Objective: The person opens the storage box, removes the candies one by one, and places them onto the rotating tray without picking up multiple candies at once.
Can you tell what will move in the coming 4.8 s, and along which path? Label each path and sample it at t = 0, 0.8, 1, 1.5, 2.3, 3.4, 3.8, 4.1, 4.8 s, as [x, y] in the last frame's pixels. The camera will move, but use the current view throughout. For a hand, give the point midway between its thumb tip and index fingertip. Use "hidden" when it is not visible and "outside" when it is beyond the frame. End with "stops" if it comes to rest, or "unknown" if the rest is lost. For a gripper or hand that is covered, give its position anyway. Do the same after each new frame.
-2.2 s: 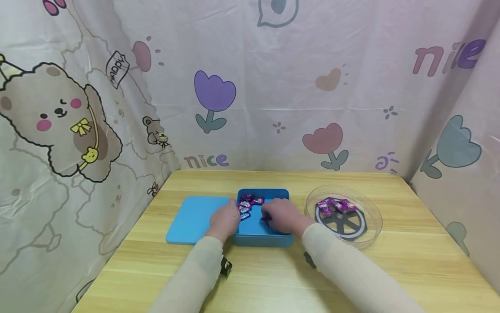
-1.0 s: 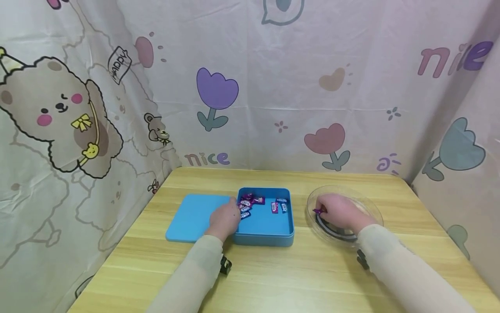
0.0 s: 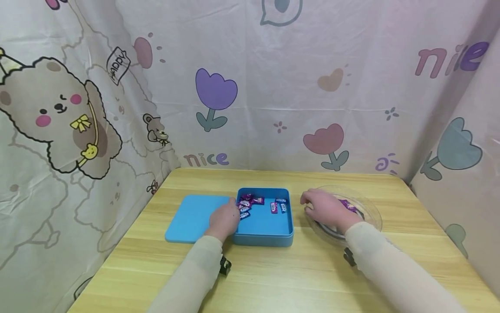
pink wrapped candy: [273, 208] [273, 208] [272, 207] hidden hidden hidden [319, 205] [325, 211] [340, 224]
right hand: [299, 208] [270, 207] [265, 208] [264, 212] [263, 216] [282, 202] [313, 204] [329, 212] [331, 214]

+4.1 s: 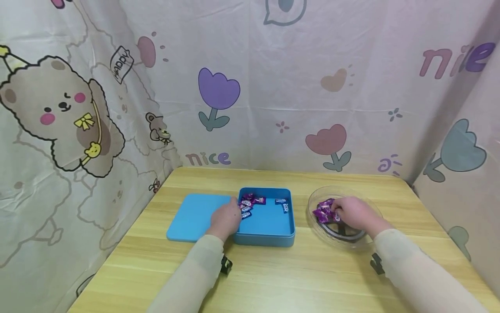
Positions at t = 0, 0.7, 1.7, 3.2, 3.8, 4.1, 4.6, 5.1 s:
pink wrapped candy: [327, 211] [342, 224] hidden [342, 223] stops
blue wrapped candy: [285, 208] [285, 208] [285, 208] hidden [276, 204] [293, 203] [323, 202] [349, 212]
right hand: [331, 213] [333, 215] [288, 202] [273, 214] [271, 207] [282, 198] [319, 204] [347, 214]

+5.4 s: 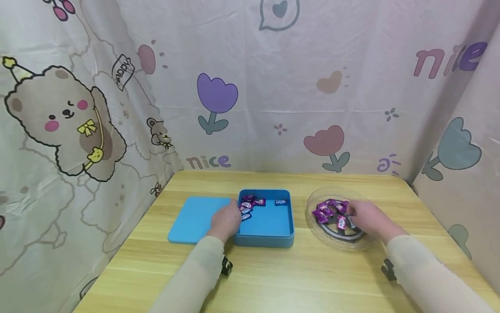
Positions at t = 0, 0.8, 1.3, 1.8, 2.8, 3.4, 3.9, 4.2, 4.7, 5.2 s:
dark wrapped candy with white label: [280, 203] [280, 203] [280, 203] [280, 203] hidden hidden hidden hidden [274, 202] [312, 196]
right hand: [349, 220] [340, 213] [308, 204] [278, 202] [268, 211] [267, 213] [268, 215] [266, 217] [269, 205] [308, 197]

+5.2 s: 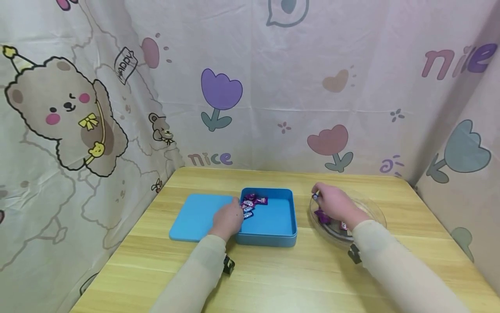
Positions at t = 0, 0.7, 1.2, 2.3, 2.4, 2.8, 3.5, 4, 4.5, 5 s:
dark wrapped candy with white label: [316, 196] [337, 207] hidden [340, 213] stops
blue wrapped candy: [248, 215] [248, 215] [248, 215] [248, 215] [248, 215] [248, 215] [253, 220] [257, 220] [271, 214] [287, 207]
right hand: [311, 197] [336, 208] [331, 203] [261, 208] [255, 212] [244, 219] [248, 223] [253, 224] [256, 221] [265, 220]

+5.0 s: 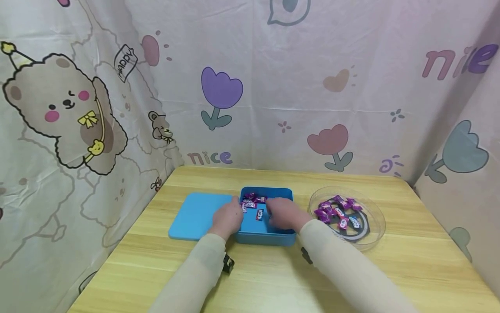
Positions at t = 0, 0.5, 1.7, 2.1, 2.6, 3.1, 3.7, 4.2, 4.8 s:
blue wrapped candy: [286, 206] [303, 199] hidden hidden hidden [363, 216] stops
right hand: [264, 219] [301, 203] [359, 221] [352, 216] [321, 206] [283, 206] [257, 216] [253, 218] [255, 222]

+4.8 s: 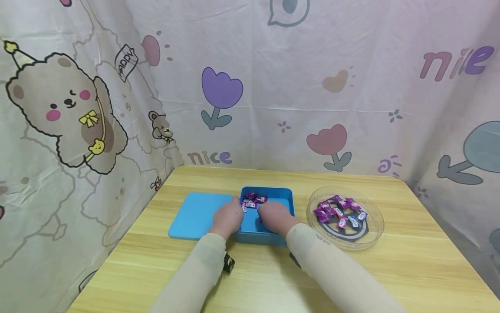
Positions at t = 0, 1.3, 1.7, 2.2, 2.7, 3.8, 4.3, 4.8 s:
pink wrapped candy: hidden [291, 208] [327, 215] [331, 220] hidden [333, 221] stops
right hand: [255, 221] [288, 212] [325, 220] [329, 226] [323, 219] [255, 212] [245, 211] [242, 212]

